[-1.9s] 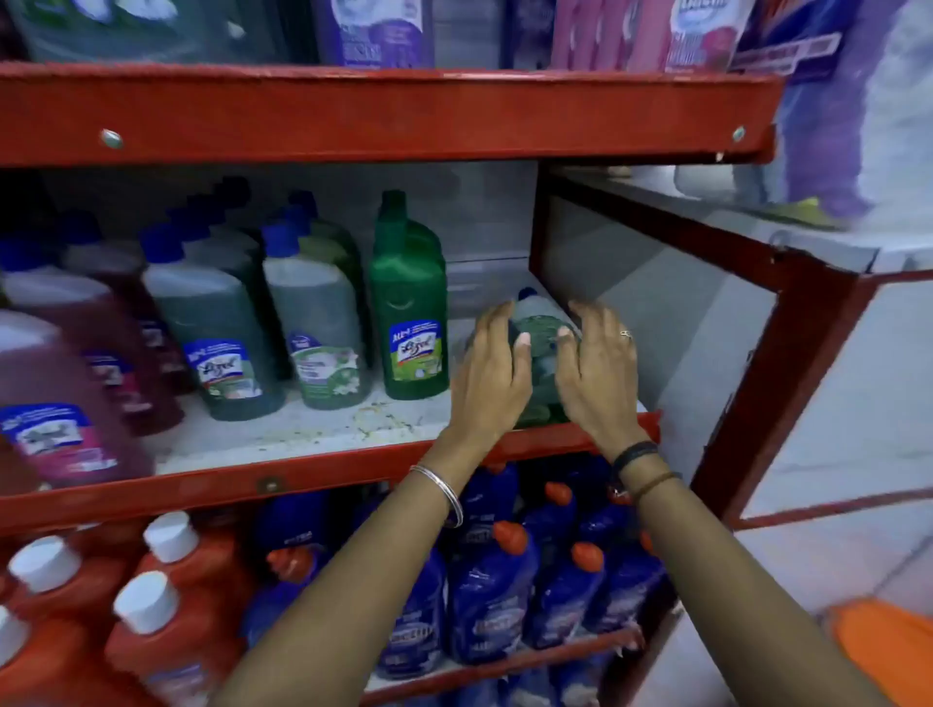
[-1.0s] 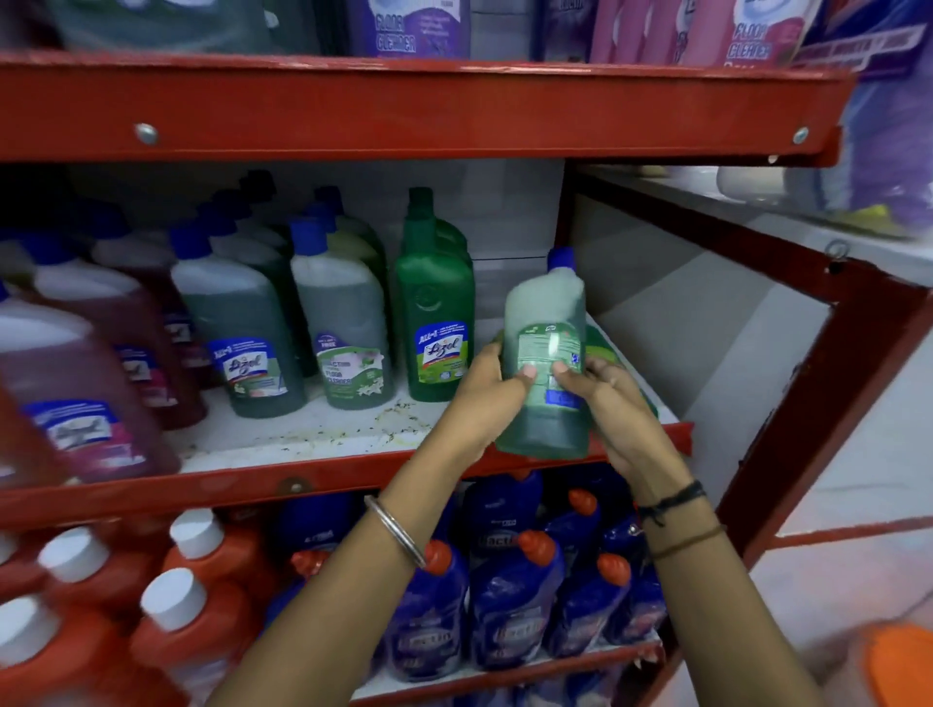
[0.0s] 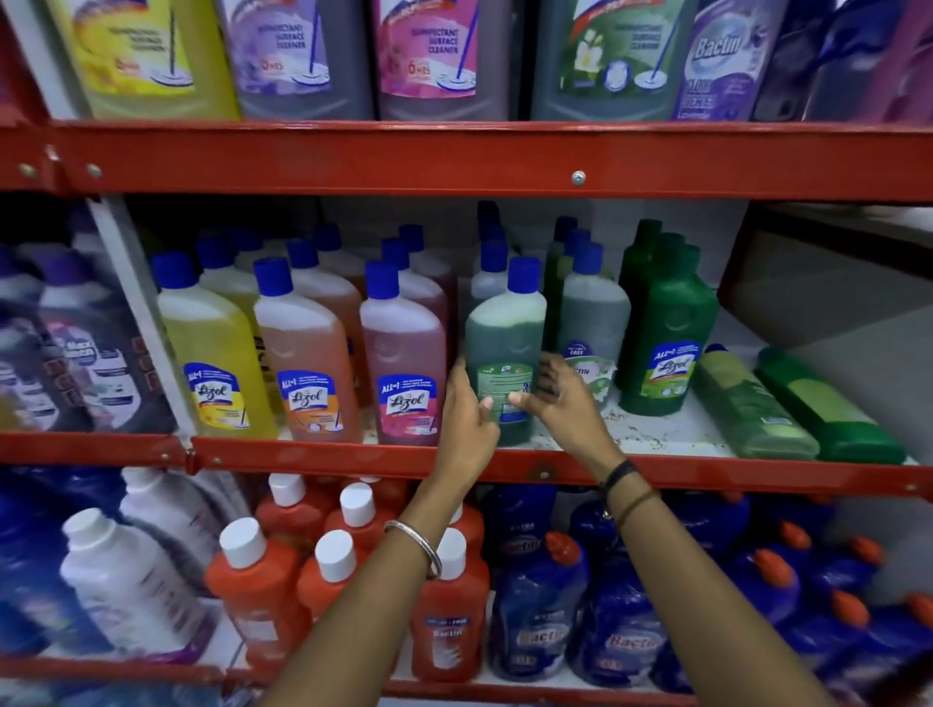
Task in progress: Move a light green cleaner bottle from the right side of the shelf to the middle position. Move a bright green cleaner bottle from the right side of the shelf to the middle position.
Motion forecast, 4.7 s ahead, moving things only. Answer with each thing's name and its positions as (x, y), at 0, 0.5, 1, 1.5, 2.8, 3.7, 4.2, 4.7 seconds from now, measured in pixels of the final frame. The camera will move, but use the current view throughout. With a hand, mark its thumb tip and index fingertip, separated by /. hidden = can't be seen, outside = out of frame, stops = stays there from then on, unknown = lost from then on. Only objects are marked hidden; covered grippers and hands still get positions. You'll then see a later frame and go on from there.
light green Bactin bottle with blue cap: (751, 405) (751, 405) (751, 405) (751, 405) (760, 384) (617, 359) (601, 360) (602, 359)
left hand: (486, 408)/(466, 355) (475, 447)/(490, 390) (498, 434)/(465, 372) (531, 425)/(506, 369) (741, 428)/(720, 384) (594, 427)/(604, 396) (579, 423)/(559, 366) (615, 395)/(617, 354)
right hand: (509, 400)/(522, 361) (511, 378)/(504, 377) (517, 402)/(523, 370) (549, 405)/(552, 379) (770, 417)/(768, 387) (605, 394)/(612, 376) (619, 385)/(616, 363) (676, 373)/(671, 362)

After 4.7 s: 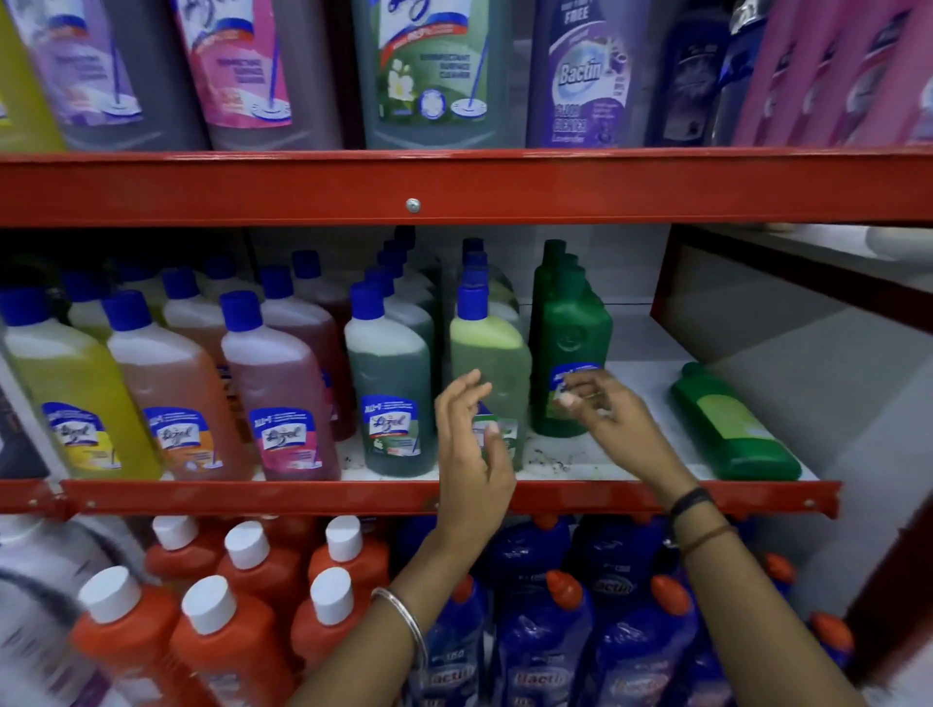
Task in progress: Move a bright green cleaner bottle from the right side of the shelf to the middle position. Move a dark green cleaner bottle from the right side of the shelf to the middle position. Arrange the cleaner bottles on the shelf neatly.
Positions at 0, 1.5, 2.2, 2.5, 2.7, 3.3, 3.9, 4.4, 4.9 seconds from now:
dark green Lizol bottle with green cap: (732, 423) (593, 380) (604, 385) (588, 383) (589, 382) (593, 386) stops
left hand: (488, 423)/(488, 380) (579, 431)/(551, 383) (586, 454)/(593, 418) (577, 463)/(558, 388) (580, 465)/(555, 386) (600, 418)/(548, 378) (521, 435)/(485, 384) (465, 413)/(448, 376) (426, 428)/(408, 401)
right hand: (563, 396)/(562, 385) (605, 427)/(619, 385) (592, 399)/(615, 384) (605, 392)/(598, 375) (618, 391)/(610, 377) (630, 399)/(602, 397) (577, 452)/(566, 403) (527, 411)/(532, 392) (534, 427)/(520, 405)

